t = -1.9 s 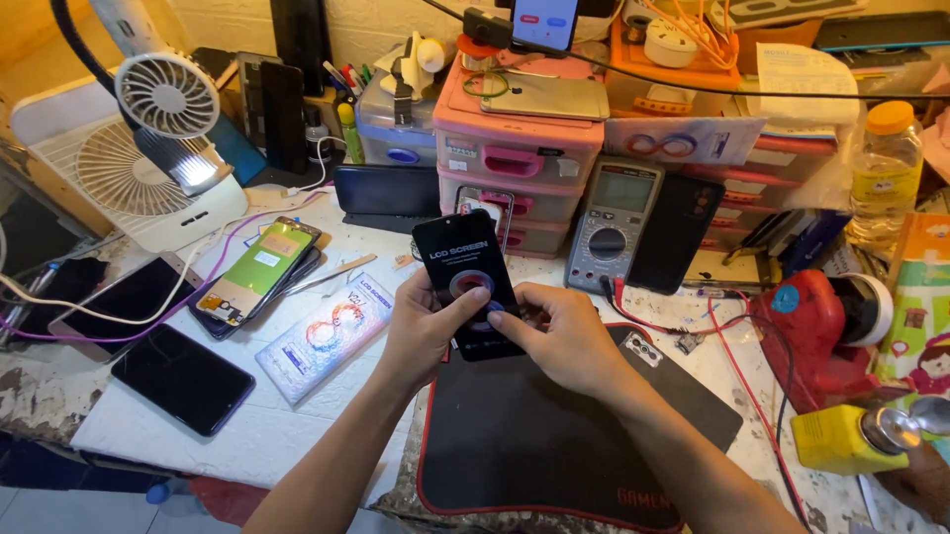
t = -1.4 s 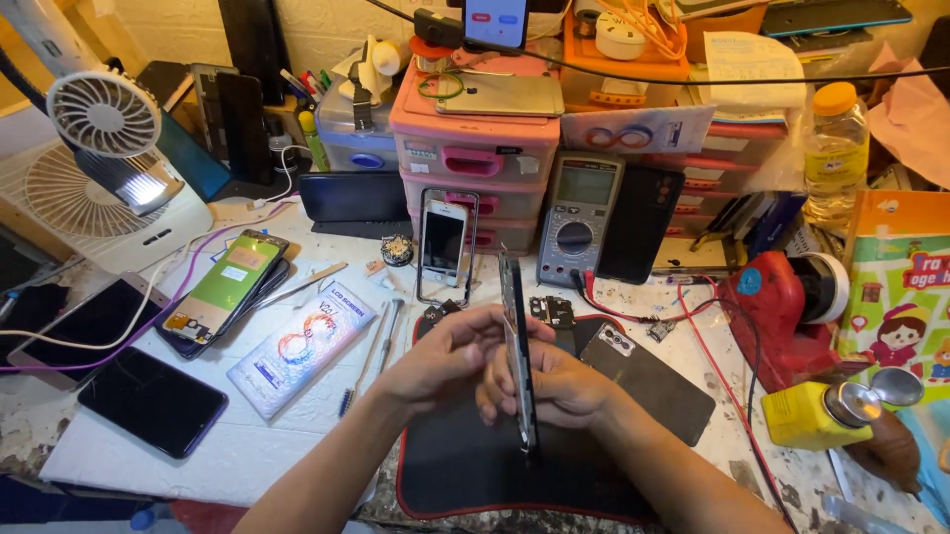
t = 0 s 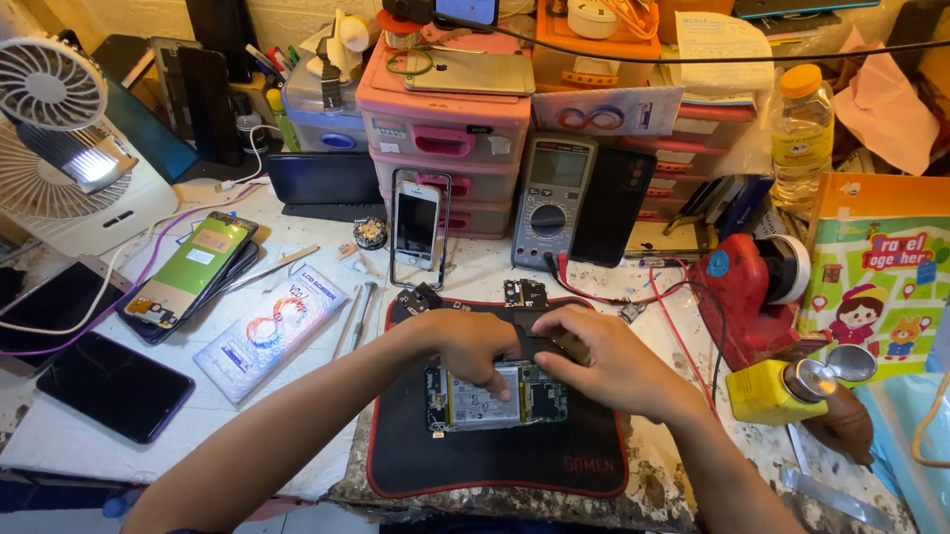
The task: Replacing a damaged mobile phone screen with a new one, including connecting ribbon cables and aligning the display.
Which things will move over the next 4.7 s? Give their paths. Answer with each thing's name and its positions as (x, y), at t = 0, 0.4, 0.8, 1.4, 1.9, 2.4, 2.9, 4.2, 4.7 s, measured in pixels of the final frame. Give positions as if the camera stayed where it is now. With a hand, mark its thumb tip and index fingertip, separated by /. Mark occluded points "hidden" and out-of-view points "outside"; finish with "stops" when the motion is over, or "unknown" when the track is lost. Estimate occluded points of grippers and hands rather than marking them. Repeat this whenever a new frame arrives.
opened smartphone with new screen and exposed battery: (496, 396) (496, 405) (499, 403) (507, 384) (499, 374) (498, 376) (496, 375) (496, 374) (506, 374)
left hand: (512, 386)/(505, 377) (515, 403)/(505, 388) (515, 409)/(509, 367) (490, 423)/(532, 342) (490, 412)/(521, 340) (487, 413)/(513, 346) (486, 385)/(494, 320) (348, 271)/(337, 289) (380, 271)/(353, 302)
right hand: (540, 359)/(531, 333) (517, 402)/(506, 327) (516, 402)/(500, 343) (506, 393)/(523, 360) (505, 384)/(513, 346) (507, 384)/(509, 340) (508, 368)/(510, 337) (507, 365)/(501, 344) (535, 332)/(528, 320)

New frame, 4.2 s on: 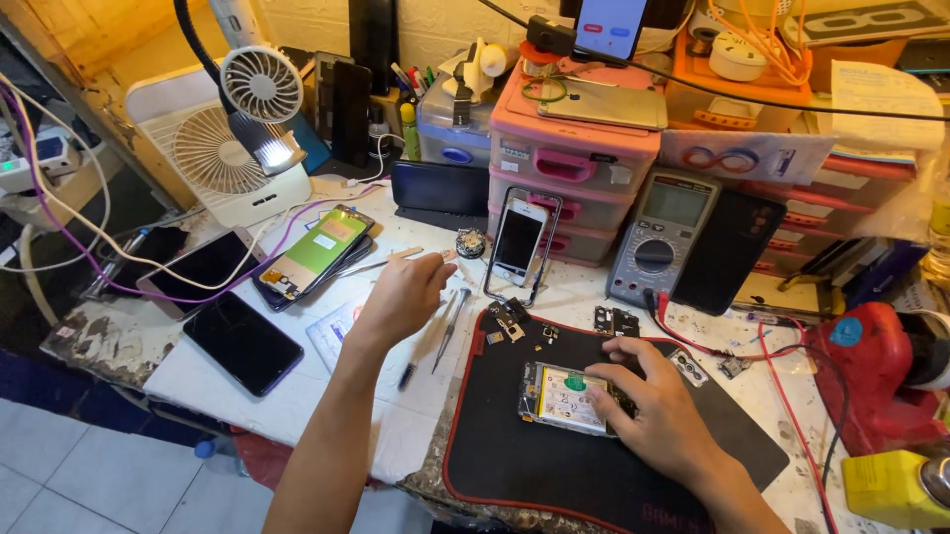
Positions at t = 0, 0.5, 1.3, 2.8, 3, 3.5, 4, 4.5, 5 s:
small charging circuit board: (732, 366) (732, 366) (732, 366) (732, 366) (732, 366) (732, 366) (692, 361) (636, 352) (583, 363)
left hand: (454, 275)/(441, 290) (483, 280)/(453, 305) (481, 293)/(479, 296) (418, 244)/(419, 238) (422, 247)/(423, 239) (429, 249)/(430, 240) (447, 260)/(451, 250) (573, 354)/(587, 351) (578, 356)/(588, 363)
right hand: (593, 394)/(589, 373) (628, 367)/(622, 354) (693, 341)/(689, 334) (752, 354)/(755, 352) (736, 372)/(751, 349) (779, 335)/(788, 308) (744, 367)/(728, 355) (647, 383)/(639, 377) (600, 394)/(592, 387)

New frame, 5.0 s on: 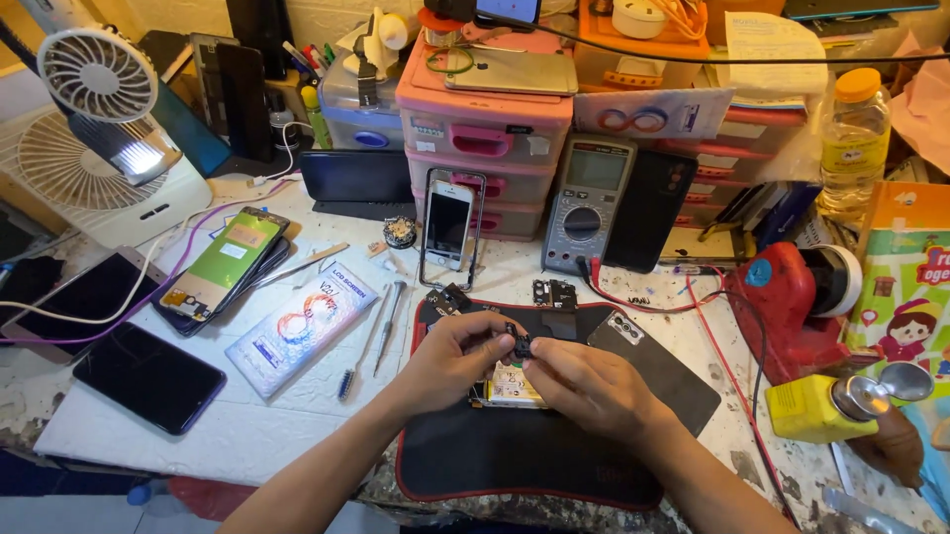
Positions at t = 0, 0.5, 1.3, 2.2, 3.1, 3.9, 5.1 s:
small charging circuit board: (518, 343) (466, 335) (467, 375) (469, 378) (470, 381) stops
left hand: (513, 336)/(524, 341) (461, 331)/(466, 329) (460, 364)/(464, 362) (463, 370)/(465, 368) (467, 370)/(468, 369) stops
right hand: (537, 372)/(528, 366) (518, 364)/(508, 353) (508, 369)/(499, 364) (508, 372)/(498, 367) (506, 376)/(496, 371) (501, 387)/(492, 375) (498, 402)/(487, 385)

